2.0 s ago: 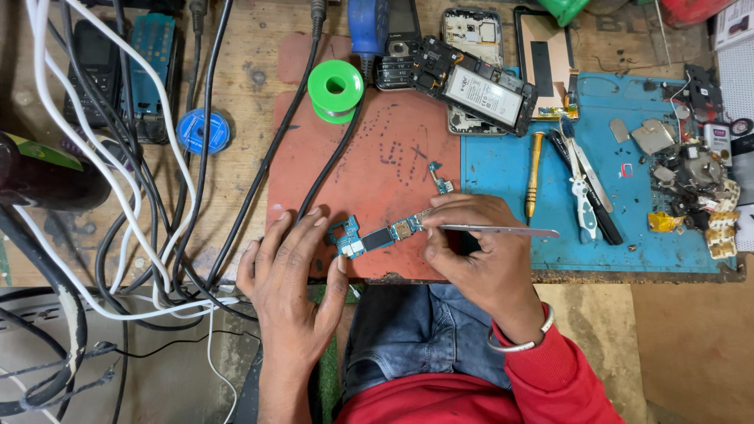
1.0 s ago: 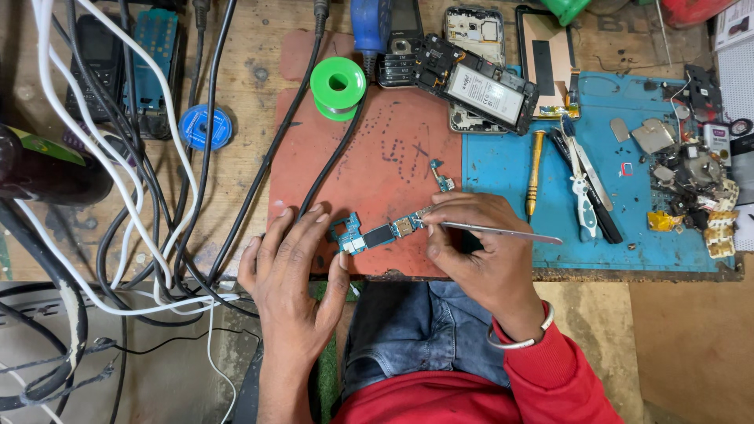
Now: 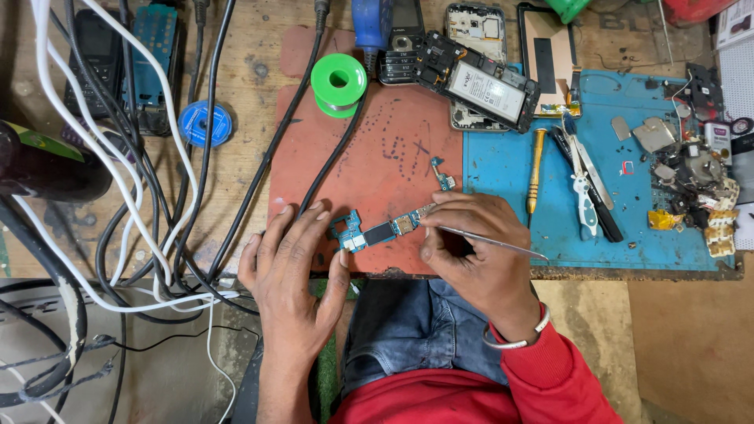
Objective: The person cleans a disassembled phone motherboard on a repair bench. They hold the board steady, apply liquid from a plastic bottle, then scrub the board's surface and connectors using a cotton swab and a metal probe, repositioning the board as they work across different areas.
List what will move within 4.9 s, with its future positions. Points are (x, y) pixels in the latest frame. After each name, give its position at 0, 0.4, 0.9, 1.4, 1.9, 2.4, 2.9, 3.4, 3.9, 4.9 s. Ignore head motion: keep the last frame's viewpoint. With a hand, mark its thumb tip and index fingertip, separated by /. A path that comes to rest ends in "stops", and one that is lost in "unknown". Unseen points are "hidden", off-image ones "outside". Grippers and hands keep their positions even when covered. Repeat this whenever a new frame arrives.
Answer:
blue phone motherboard: (394, 228) (410, 232) (435, 220) (428, 219) (447, 229) (468, 232) (482, 204) (512, 189) (502, 166) (687, 136)
metal tweezers: (483, 239) (498, 256) (531, 236) (528, 239) (559, 252) (594, 259) (677, 214) (741, 206) (702, 178) outside
left hand: (344, 255)/(325, 213) (358, 262)/(338, 218) (381, 250)/(363, 204) (373, 251)/(353, 203) (387, 264)/(363, 213) (400, 272)/(376, 215) (409, 249)/(383, 183) (425, 237)/(396, 158) (410, 214)/(382, 129) (549, 219)/(521, 94)
right hand: (430, 230)/(430, 218) (446, 237)/(449, 225) (474, 224)/(477, 213) (471, 222)/(473, 207) (493, 236)/(499, 221) (519, 235)/(531, 217) (573, 183)/(589, 152) (654, 146)/(664, 112) (623, 122)/(642, 85) outside

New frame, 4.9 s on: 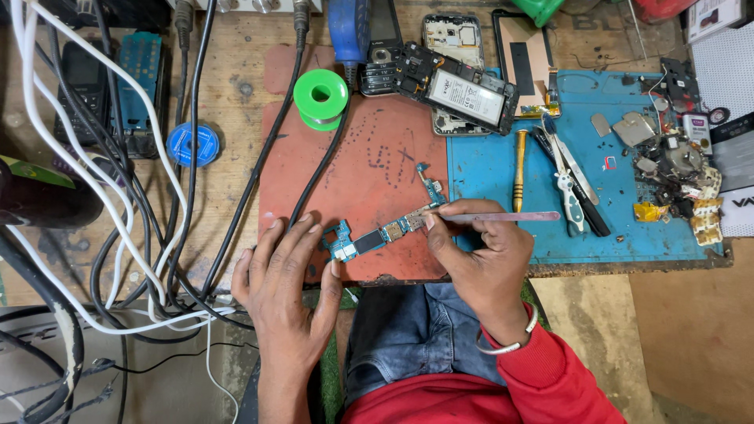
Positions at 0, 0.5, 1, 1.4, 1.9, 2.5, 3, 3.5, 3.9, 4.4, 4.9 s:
blue phone motherboard: (383, 234) (399, 245) (416, 255) (397, 250) (369, 251) (370, 247) (379, 246) (385, 250) (389, 247) (376, 242) (376, 245)
metal tweezers: (484, 217) (502, 230) (526, 242) (503, 237) (469, 241) (485, 244) (504, 241) (514, 246) (528, 244) (507, 239) (507, 243)
left hand: (337, 268)/(316, 229) (347, 282)/(345, 256) (359, 295)/(359, 267) (342, 289)/(341, 263) (316, 291)/(316, 264) (311, 289)/(311, 259) (314, 292)/(314, 259) (316, 300)/(316, 266) (319, 295)/(319, 259) (311, 291)/(311, 256) (310, 293)/(309, 259)
right hand: (434, 224)/(446, 216) (444, 232)/(457, 219) (463, 242)/(481, 229) (444, 241)/(460, 228) (413, 242)/(427, 231) (418, 241)/(439, 230) (434, 241)/(454, 228) (439, 242)/(460, 230) (445, 241)/(470, 227) (432, 233)/(455, 222) (430, 239)/(451, 229)

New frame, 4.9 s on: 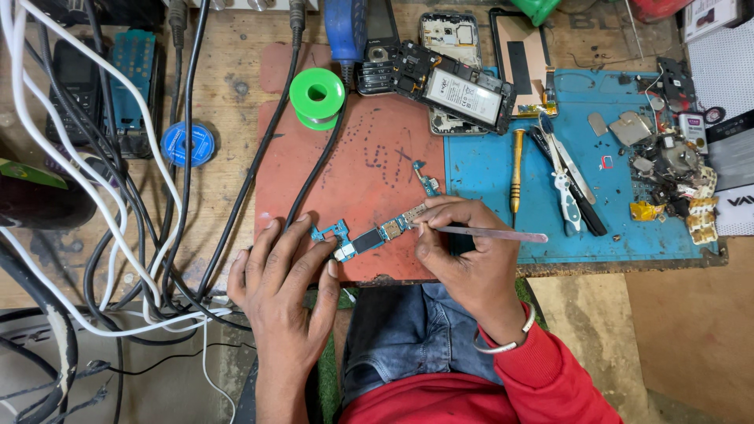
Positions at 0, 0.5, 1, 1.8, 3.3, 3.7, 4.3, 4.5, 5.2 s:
blue phone motherboard: (382, 233) (380, 232) (377, 232) (369, 242) (355, 248) (351, 249) stops
metal tweezers: (476, 231) (475, 230) (472, 233) (431, 255) hidden hidden hidden (415, 259) (392, 272)
left hand: (333, 268)/(333, 243) (329, 267)/(330, 241) (329, 267)/(327, 242) (328, 271)/(325, 251) (322, 268)/(321, 253) stops
right hand: (422, 229)/(436, 221) (423, 226)/(437, 218) (417, 228)/(433, 219) (406, 241)/(405, 224) unknown

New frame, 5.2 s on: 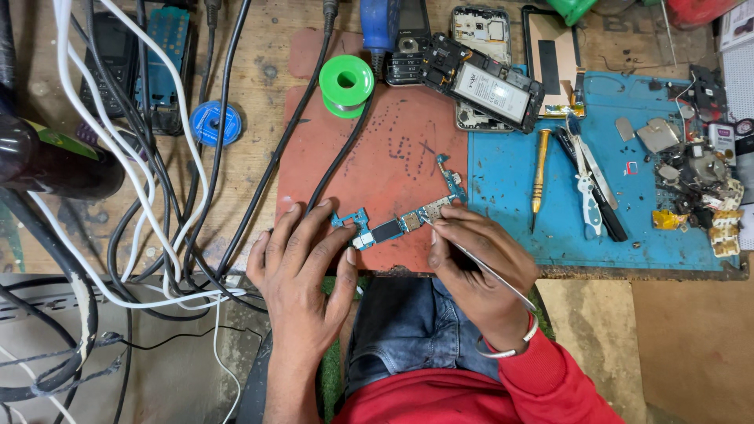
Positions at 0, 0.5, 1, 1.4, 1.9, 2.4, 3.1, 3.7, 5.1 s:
metal tweezers: (477, 261) (472, 258) (476, 261) (472, 259) (473, 262) (473, 257) (471, 257) (481, 264) (362, 93)

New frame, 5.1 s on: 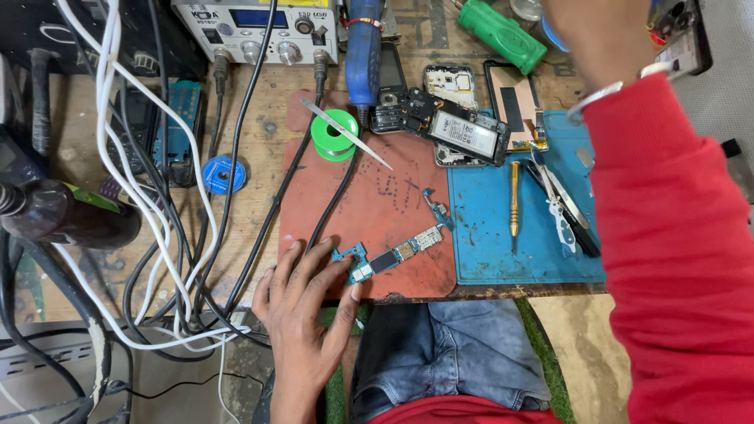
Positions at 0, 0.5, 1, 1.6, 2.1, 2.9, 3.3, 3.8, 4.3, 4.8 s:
clear PCB cleaner spray bottle: (527, 7) outside (520, 159) (500, 360) (481, 371) (470, 369) (484, 359) (479, 366) (507, 353) (501, 338)
left hand: (358, 290)/(346, 260) (367, 289)/(349, 259) (364, 288)/(348, 260) (364, 304)/(348, 271) (364, 300)/(349, 269) (364, 303)/(349, 270) (365, 303)/(351, 269) (366, 305)/(345, 265) stops

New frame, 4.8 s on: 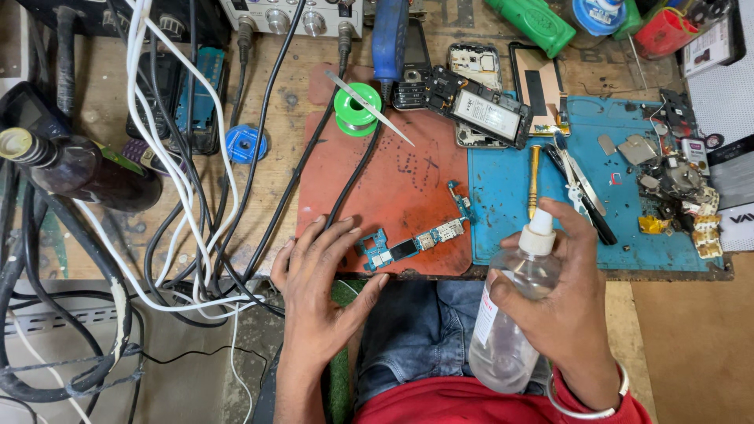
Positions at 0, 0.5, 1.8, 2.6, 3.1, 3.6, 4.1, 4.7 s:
clear PCB cleaner spray bottle: (516, 309) (455, 348) (683, 48) hidden hidden hidden hidden hidden
white and blue toothbrush: (576, 196) (576, 196) (576, 196) (576, 196) (576, 196) (580, 190) (601, 198) (495, 240)
left hand: (384, 282)/(357, 230) (389, 293)/(327, 217) (386, 283)/(347, 222) (381, 278)/(357, 232) (380, 277)/(353, 231) (378, 276)/(346, 229) stops
right hand: (491, 282)/(540, 210) (422, 344)/(443, 257) (700, 49)/outside (600, 44)/(611, 36) (556, 221)/(573, 208) (565, 207)/(589, 203) (595, 226)/(603, 217) (512, 273)/(509, 247)

